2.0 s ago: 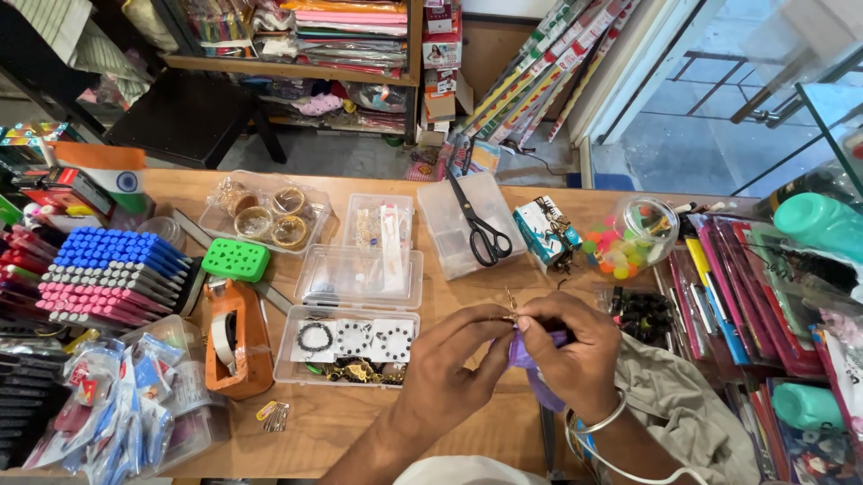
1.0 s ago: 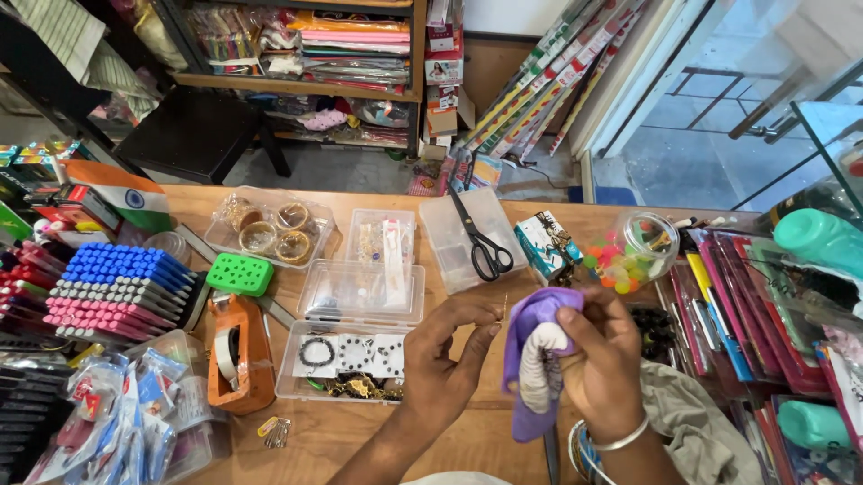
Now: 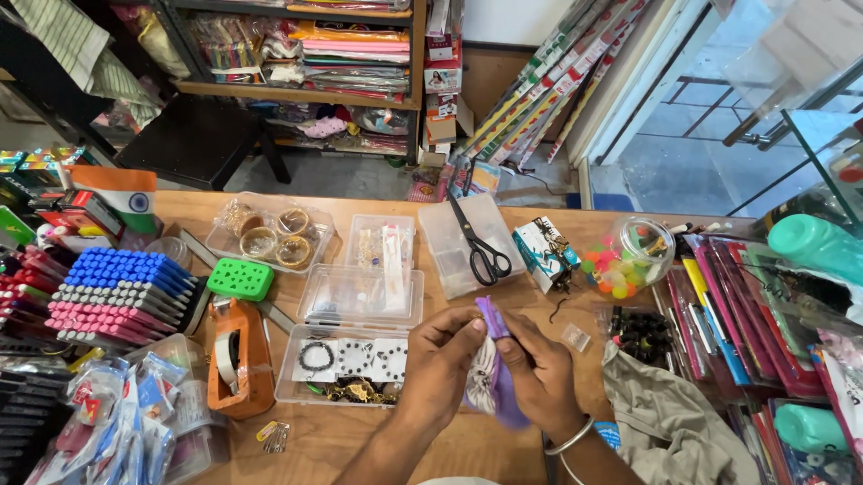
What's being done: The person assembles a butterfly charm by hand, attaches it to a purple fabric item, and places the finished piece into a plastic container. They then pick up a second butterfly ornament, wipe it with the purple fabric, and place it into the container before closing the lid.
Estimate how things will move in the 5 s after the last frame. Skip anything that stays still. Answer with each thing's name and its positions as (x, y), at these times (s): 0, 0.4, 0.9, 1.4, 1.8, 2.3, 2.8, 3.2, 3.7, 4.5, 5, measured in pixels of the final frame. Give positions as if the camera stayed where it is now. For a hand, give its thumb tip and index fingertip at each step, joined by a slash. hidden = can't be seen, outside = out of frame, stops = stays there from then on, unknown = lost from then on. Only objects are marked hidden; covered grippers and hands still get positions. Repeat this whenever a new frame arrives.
purple cloth with white patterned patch: (495, 364) (516, 380) (519, 328) (495, 349) (497, 350) (502, 328) (509, 343) (517, 360) (523, 377) (527, 375) (520, 365)
gold butterfly charm: (481, 318) (473, 319) (474, 318) (487, 327) (475, 316) (488, 308) (502, 299) (502, 313) (493, 318) (496, 299) (496, 305)
left hand: (477, 325)/(485, 315) (467, 325)/(474, 318) (458, 318)/(467, 311) (474, 329)/(482, 323) (460, 319)/(469, 311) (477, 318)/(497, 302) (484, 329)/(504, 303) (505, 329)/(500, 311) (505, 323)/(509, 329) (493, 309)/(494, 310) (492, 313)/(498, 316)
right hand: (499, 342)/(494, 310) (509, 341)/(510, 326) (546, 317)/(542, 306) (505, 311)/(491, 307) (525, 300)/(522, 290) (498, 323)/(504, 303) (510, 324)/(522, 307) (521, 319)/(520, 304) (519, 318)/(524, 307) (531, 321)/(539, 311) (518, 310)/(525, 301)

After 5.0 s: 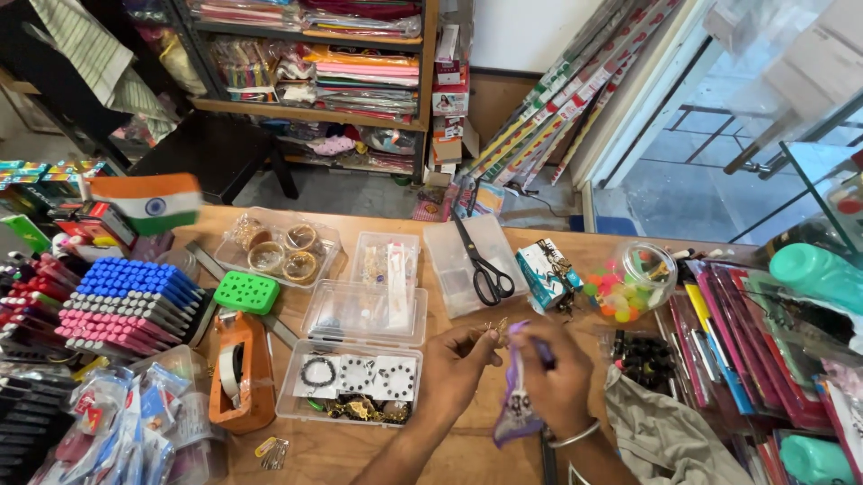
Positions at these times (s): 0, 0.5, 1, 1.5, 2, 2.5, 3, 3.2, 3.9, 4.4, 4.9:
purple cloth with white patterned patch: (520, 391) (539, 393) (534, 412) (549, 404) (546, 454) (550, 454) (547, 451) (548, 436) (514, 401) (493, 378) (516, 380)
gold butterfly charm: (498, 329) (495, 333) (480, 351) (466, 368) (382, 400) hidden hidden hidden hidden hidden hidden
gold butterfly charm: hidden hidden hidden (468, 390) (468, 390) (468, 390) (481, 382) (495, 381) (507, 355) (494, 332) (499, 335)
left hand: (493, 337)/(499, 340) (488, 337)/(485, 326) (491, 341)/(504, 341) (453, 363)/(465, 359) (381, 402)/(381, 393) (424, 388)/(426, 383) (471, 385)/(476, 386) (481, 390)/(488, 383) (499, 355)/(504, 340) (490, 337)/(500, 329) (488, 331)/(497, 325)
right hand: (519, 334)/(526, 326) (553, 323)/(556, 321) (500, 355)/(501, 341) (534, 332)/(541, 324) (502, 406)/(502, 403) (502, 402)/(503, 399) (515, 393)/(519, 391) (530, 370)/(531, 370) (520, 337)/(521, 317) (501, 331)/(504, 313) (548, 301)/(545, 305)

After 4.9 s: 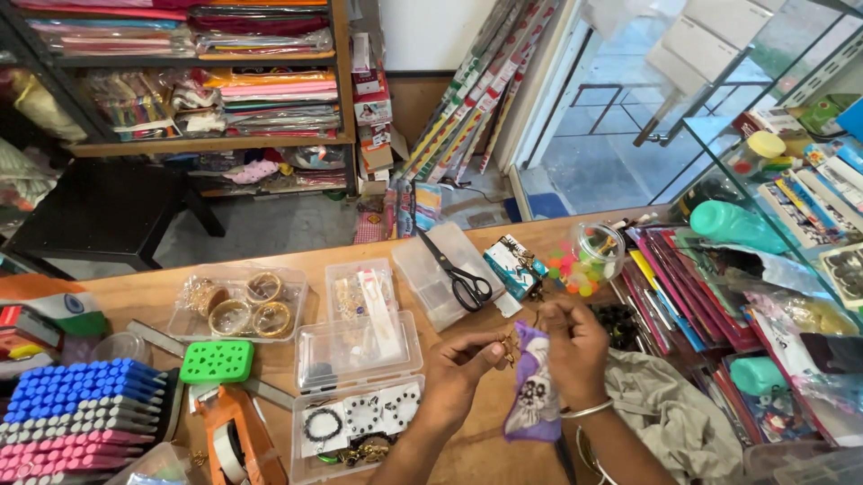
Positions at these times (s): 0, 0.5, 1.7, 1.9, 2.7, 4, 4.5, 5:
purple cloth with white patterned patch: (533, 388) (519, 383) (510, 390) (492, 351) (477, 401) (522, 424) (523, 428) (542, 424)
gold butterfly charm: (508, 350) (489, 339) (457, 340) (474, 343) (443, 335) (415, 440) (415, 440) (407, 440)
left hand: (498, 349)/(503, 340) (475, 339)/(482, 331) (442, 350)/(440, 344) (464, 360)/(461, 351) (438, 351)/(432, 348) (400, 437)/(408, 436) (399, 444)/(401, 441) (404, 437)/(397, 434)
right hand: (546, 307)/(541, 310) (499, 337)/(504, 321) (523, 331)/(516, 322) (502, 342)/(496, 330) (506, 375)/(499, 360) (497, 393)/(493, 390) (502, 392)/(499, 391) (555, 429)/(554, 427)

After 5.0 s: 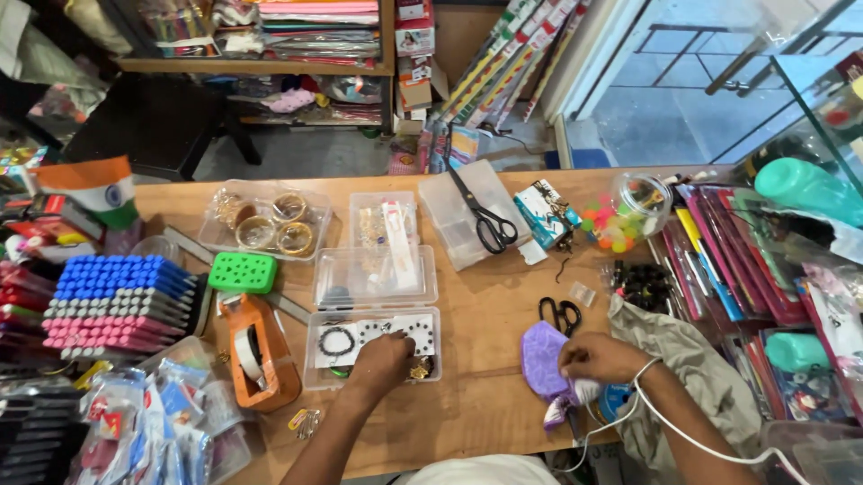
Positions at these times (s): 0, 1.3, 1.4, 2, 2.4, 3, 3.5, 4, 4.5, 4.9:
purple cloth with white patterned patch: (550, 369) (566, 362) stops
clear hinged plastic box of black bracelets: (375, 325) (376, 317) (375, 317) (371, 325) (369, 329) (373, 336) (370, 351) (418, 339) (459, 322) (462, 318)
small white card: (533, 252) (533, 252) (533, 252) (529, 247) (526, 262) (532, 281) stops
left hand: (414, 360)/(406, 356) (334, 268)/(311, 256) (329, 269)/(309, 258) (288, 282)/(309, 278) (283, 285)/(307, 285) (284, 293)/(307, 292) (310, 325)/(319, 311) (369, 339)/(345, 317) (423, 355)/(416, 308) (449, 365)/(447, 313)
right hand: (563, 372)/(562, 370) (580, 293)/(578, 284) (579, 297)/(578, 285) (533, 256)/(547, 255) (532, 259)/(540, 250) (545, 285)/(535, 272) (470, 307)/(471, 301) (461, 329)/(465, 312) (506, 347)/(516, 302) (488, 371)/(486, 312)

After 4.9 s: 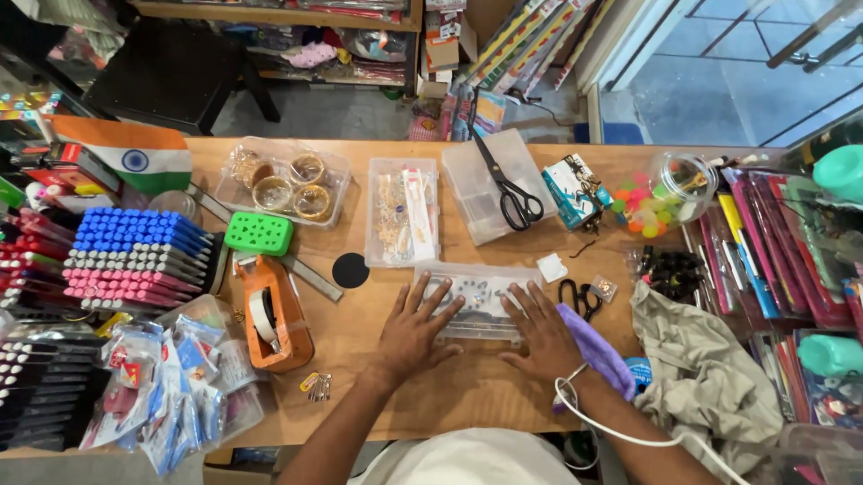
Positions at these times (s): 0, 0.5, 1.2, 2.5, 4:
left hand: (461, 350)/(462, 297) (449, 344)/(458, 296) (450, 342)/(455, 297) (447, 346)/(450, 328) (434, 338)/(450, 323)
right hand: (501, 357)/(502, 297) (505, 348)/(505, 302) (503, 340)/(507, 306) (523, 352)/(518, 341) (514, 349)/(518, 340)

